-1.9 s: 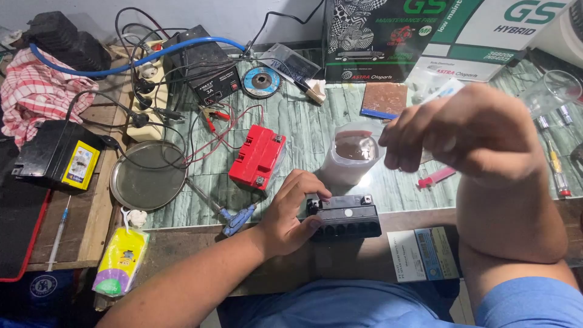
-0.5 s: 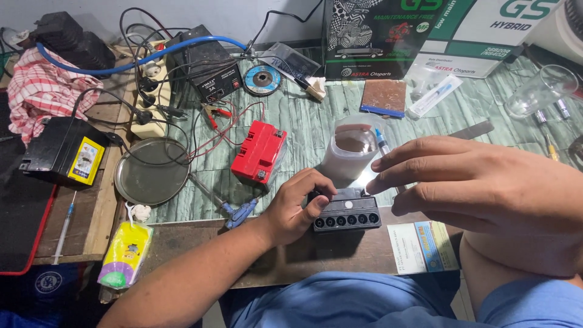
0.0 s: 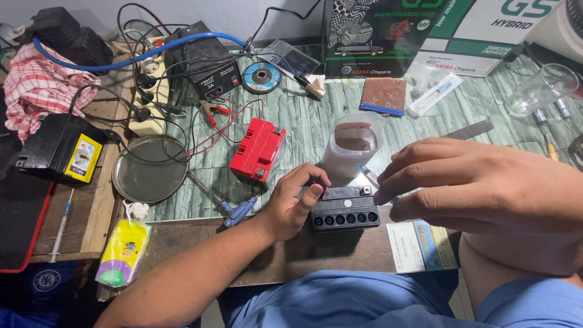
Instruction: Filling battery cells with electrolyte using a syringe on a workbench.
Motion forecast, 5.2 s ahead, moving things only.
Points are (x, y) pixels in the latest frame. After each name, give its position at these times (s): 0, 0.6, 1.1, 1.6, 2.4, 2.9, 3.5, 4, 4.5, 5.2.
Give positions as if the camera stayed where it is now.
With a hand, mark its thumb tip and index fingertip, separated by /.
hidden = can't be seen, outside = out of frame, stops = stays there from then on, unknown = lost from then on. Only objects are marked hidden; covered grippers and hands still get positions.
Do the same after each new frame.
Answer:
clear syringe with blue needle hub: (375, 181) (374, 186) (372, 189) (375, 215) (342, 225) (335, 217) (328, 217) (324, 212) (329, 214) (320, 213)
left hand: (318, 186)/(326, 188) (317, 186)/(326, 186) (317, 187)/(326, 187) (317, 187)/(326, 187) (297, 182)/(317, 186) (299, 187)/(318, 188) (303, 195)/(319, 196) (300, 194)/(318, 195) (300, 193)/(317, 194) (300, 190)/(317, 189)
right hand: (423, 210)/(392, 218) (416, 211)/(389, 218) (418, 213)/(389, 221) (440, 240)/(397, 247) (361, 231)/(335, 232) (347, 225)/(327, 223) (336, 225)/(320, 225) (329, 222)/(314, 222) (336, 221)/(320, 221) (329, 219)/(312, 219)

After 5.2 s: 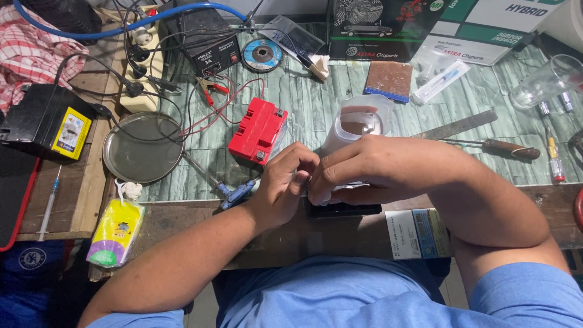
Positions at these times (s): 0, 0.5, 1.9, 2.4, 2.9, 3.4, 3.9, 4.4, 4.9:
left hand: (303, 173)/(319, 173) (307, 188)/(317, 181) (325, 205)/(327, 192) (322, 207)/(329, 199) (323, 206)/(331, 198) (323, 204)/(334, 186) (324, 202)/(335, 187) (324, 204)/(333, 190) (323, 204)/(324, 199)
right hand: (333, 203)/(315, 203) (335, 202)/(308, 203) (333, 198)/(312, 189) (331, 198)/(333, 195) (335, 201)/(338, 195) (342, 195)/(349, 189) (346, 193)/(323, 180) (348, 186)/(321, 184) (333, 198)/(318, 189)

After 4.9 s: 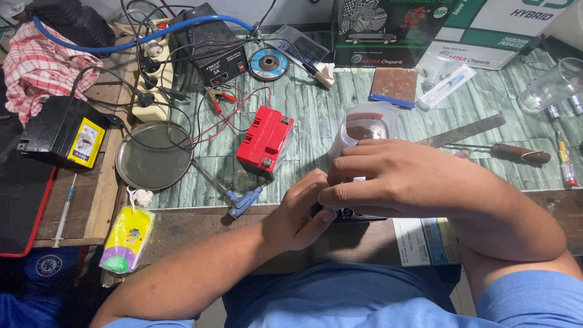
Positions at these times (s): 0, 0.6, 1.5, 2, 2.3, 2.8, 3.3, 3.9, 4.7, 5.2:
clear syringe with blue needle hub: hidden hidden (329, 203) (337, 191) (343, 184) (352, 172) (443, 46) (434, 40) (433, 61) (431, 63)
left hand: (331, 211)/(331, 206) (333, 209)/(337, 208) (331, 208)/(335, 204) (333, 214)/(337, 205) (319, 216)/(326, 185) (302, 194)/(322, 182) (305, 185)/(321, 178) (306, 189)/(323, 176) (312, 192)/(326, 181) (314, 192)/(326, 180)
right hand: (341, 206)/(326, 197) (344, 199)/(337, 193) (344, 193)/(325, 187) (339, 207)/(315, 202) (330, 212)/(321, 206) (376, 181)/(340, 154) (459, 21)/(458, 10) (470, 21)/(426, 56) (468, 35)/(426, 60) (461, 40)/(421, 60)

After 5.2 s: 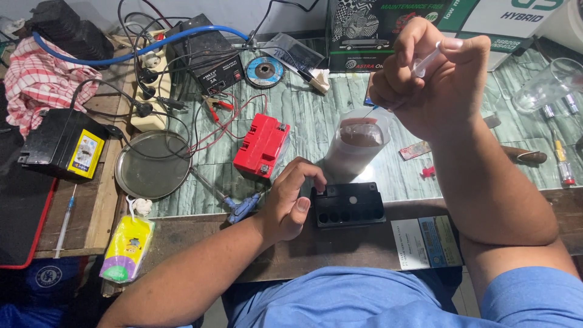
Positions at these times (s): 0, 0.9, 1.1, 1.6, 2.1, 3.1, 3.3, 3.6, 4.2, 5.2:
clear syringe with blue needle hub: (419, 69) (421, 77) (423, 76) (421, 68) (421, 98) (362, 193) (363, 195) (366, 198) (365, 203) (348, 195)
left hand: (310, 198)/(322, 185) (311, 198)/(324, 186) (311, 198)/(324, 186) (312, 199)/(324, 186) (308, 196)/(322, 189) (310, 194)/(324, 184) (310, 195)/(325, 183) (312, 196)/(325, 184) (312, 195)/(325, 184) (300, 175)/(319, 179)
right hand: (446, 46)/(409, 66) (433, 64)/(419, 59) (434, 59)/(418, 62) (441, 63)/(417, 63) (444, 86)/(437, 96) (391, 216)/(365, 213) (390, 215)/(368, 213) (390, 219)/(366, 218) (388, 219)/(364, 220) (363, 201)/(344, 186)

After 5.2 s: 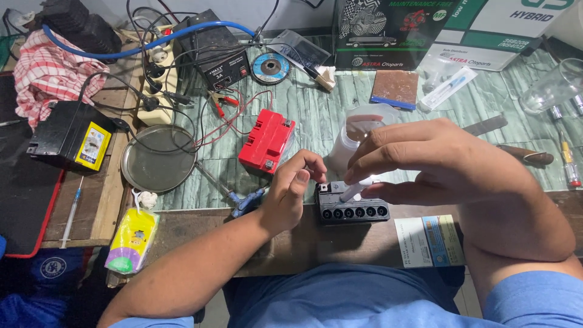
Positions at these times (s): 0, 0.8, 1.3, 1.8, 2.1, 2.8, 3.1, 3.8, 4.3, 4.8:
clear syringe with blue needle hub: (353, 190) (336, 196) (335, 207) (334, 208) (333, 209) (334, 211) (334, 211) (334, 211) (334, 212) hidden
left hand: (305, 171)/(324, 175) (306, 164)/(318, 168) (313, 174)/(321, 180) (337, 220)/(336, 216) (337, 215)/(339, 214) (345, 215)/(340, 204) (342, 219)/(346, 204) (342, 220)/(342, 202) (334, 213)/(339, 210) (337, 213)/(341, 206)
right hand: (368, 197)/(350, 181) (350, 201)/(337, 190) (340, 213)/(327, 213) (340, 218)/(327, 215) (341, 213)/(328, 210) (348, 212)/(326, 205) (346, 215)/(328, 207) (347, 215)/(328, 207) (343, 212)/(331, 206) (346, 214)/(324, 207)

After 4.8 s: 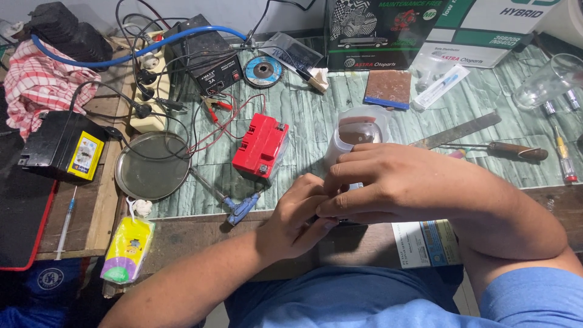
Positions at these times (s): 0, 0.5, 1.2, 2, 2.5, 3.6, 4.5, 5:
clear syringe with blue needle hub: hidden hidden hidden hidden hidden (330, 221) (333, 218) (356, 203)
left hand: (331, 218)/(336, 210) (331, 217)/(339, 211) (331, 221)/(337, 217) (333, 219)/(340, 214) (334, 219)/(342, 213) (334, 221)/(339, 214) (305, 204)/(326, 177) (296, 202)/(327, 171)
right hand: (340, 218)/(318, 212) (338, 214)/(333, 214) (339, 218)/(347, 214) (342, 214)/(344, 210) (343, 219)/(339, 209) (345, 222)/(330, 218) (329, 222)/(314, 223) (369, 184)/(336, 193)

